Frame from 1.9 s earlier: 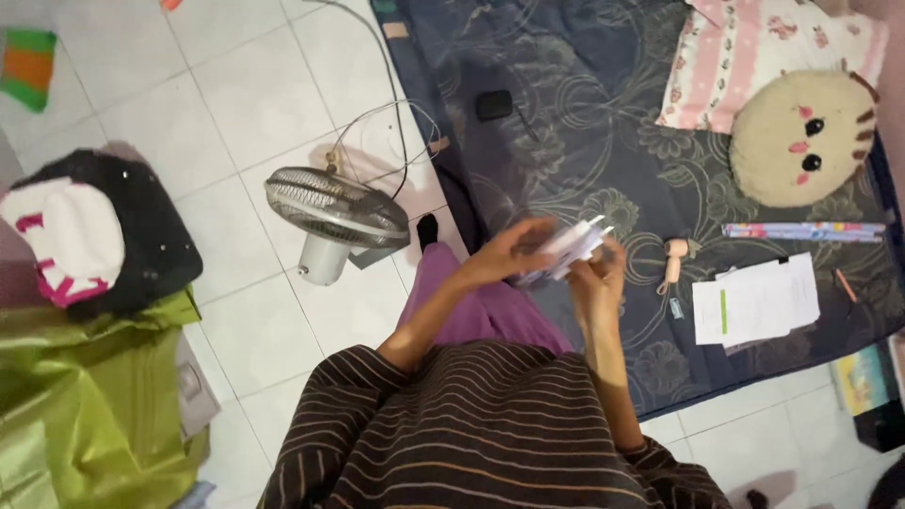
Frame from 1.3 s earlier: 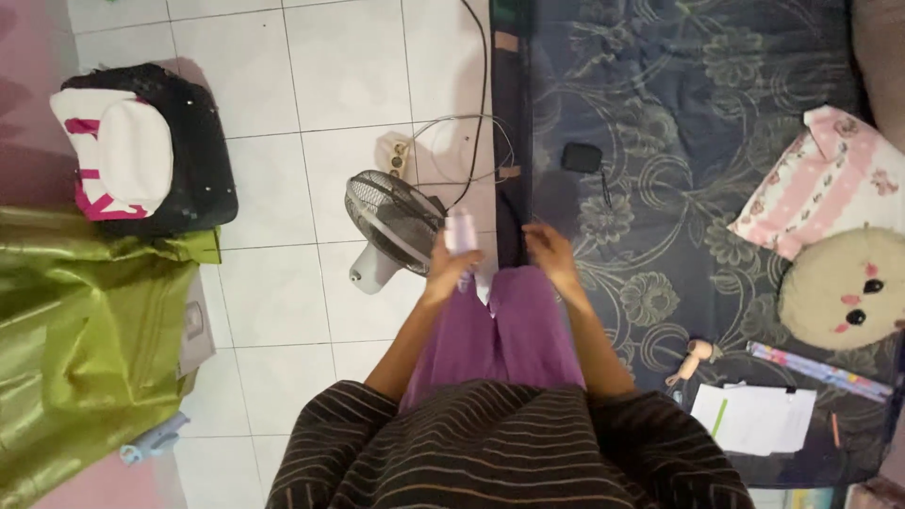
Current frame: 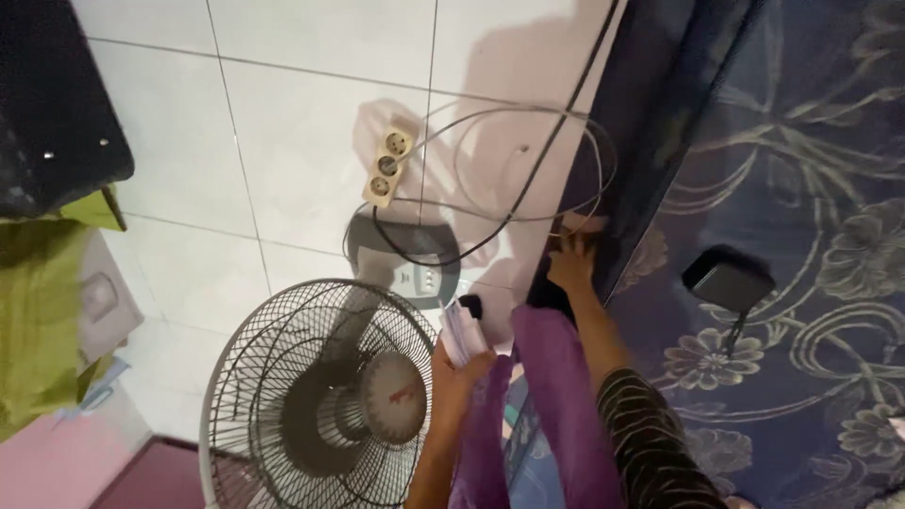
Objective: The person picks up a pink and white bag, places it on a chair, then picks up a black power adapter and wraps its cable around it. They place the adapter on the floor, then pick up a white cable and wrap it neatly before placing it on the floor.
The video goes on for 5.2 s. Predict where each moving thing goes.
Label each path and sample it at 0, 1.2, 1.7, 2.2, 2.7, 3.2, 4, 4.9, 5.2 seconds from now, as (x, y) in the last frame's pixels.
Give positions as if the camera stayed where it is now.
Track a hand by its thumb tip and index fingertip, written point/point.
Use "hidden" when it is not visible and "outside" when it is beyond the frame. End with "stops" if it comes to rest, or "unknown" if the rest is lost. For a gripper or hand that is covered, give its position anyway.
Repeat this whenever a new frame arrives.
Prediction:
white charger with coiled lilac cord: (464, 332) hidden hidden hidden hidden hidden outside outside outside
white cable: (523, 163) outside outside outside outside outside outside outside outside

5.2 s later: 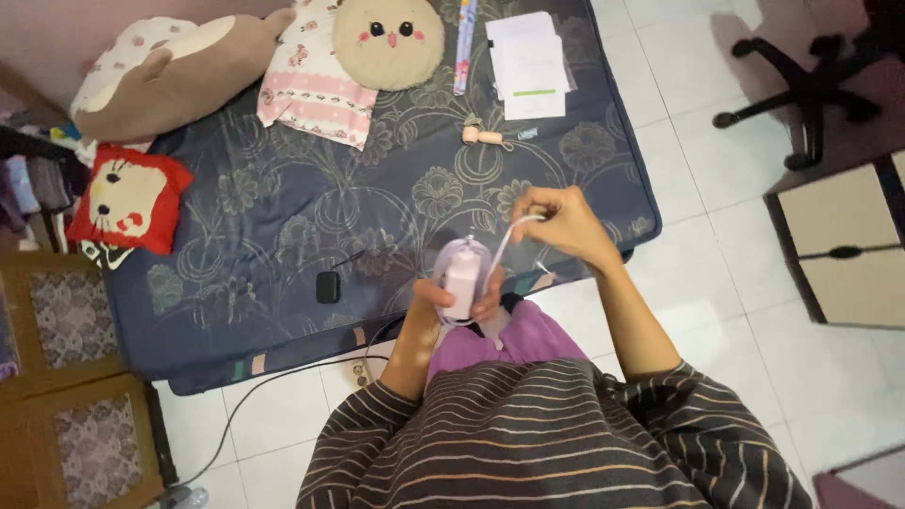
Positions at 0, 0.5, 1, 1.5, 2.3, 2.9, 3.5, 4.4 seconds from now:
white charger with coiled lilac cord: (461, 279) (426, 195) (517, 209) (552, 194) (560, 195) (480, 121) (572, 229) (675, 94)
white cable: (495, 262) (476, 207) (556, 209) (607, 182) (633, 170) (549, 131) (643, 157) (811, 33)
left hand: (446, 294)/(497, 270) (405, 202)/(451, 174) (525, 211)/(532, 183) (575, 198)/(567, 168) (573, 194)/(585, 176) (497, 115)/(481, 93) (604, 230)/(605, 215) (708, 99)/(662, 81)
right hand: (509, 232)/(517, 224) (538, 254)/(528, 250) (539, 249)/(552, 233) (559, 238)/(570, 230) (612, 222)/(618, 199) (566, 264)/(559, 255) (644, 156)/(640, 147) (764, 162)/(761, 162)

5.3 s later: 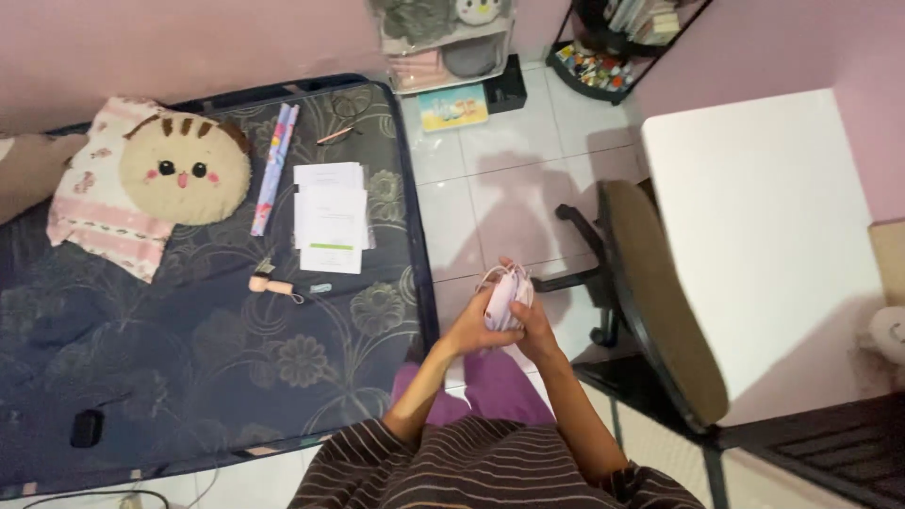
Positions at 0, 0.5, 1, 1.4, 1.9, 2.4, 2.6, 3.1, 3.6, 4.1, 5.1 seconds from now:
white charger with coiled lilac cord: (503, 300) (499, 62) outside (480, 29) (493, 31) outside (465, 39) (465, 39) (465, 39) (465, 39) hidden
white cable: (512, 290) (508, 88) (457, 27) (484, 55) (490, 57) (484, 0) (474, 22) (474, 22) (474, 22) (474, 22) hidden
left hand: (523, 342)/(519, 298) (522, 169)/(494, 155) (473, 75)/(458, 71) (455, 87)/(449, 80) (458, 87)/(456, 90) (458, 92)/(456, 97) (458, 87)/(457, 91) (436, 88)/(428, 79) (374, 145)/(365, 142) (350, 238)/(336, 239) (337, 215)/(337, 235)
right hand: (513, 299)/(503, 259) (510, 130)/(493, 131) (475, 78)/(464, 86) (499, 72)/(497, 87) (485, 68)/(505, 74) (467, 72)/(476, 41) (471, 82)/(484, 65) (438, 96)/(441, 85) (394, 128)/(381, 110) (366, 234)/(337, 223) (326, 174)/(306, 175)

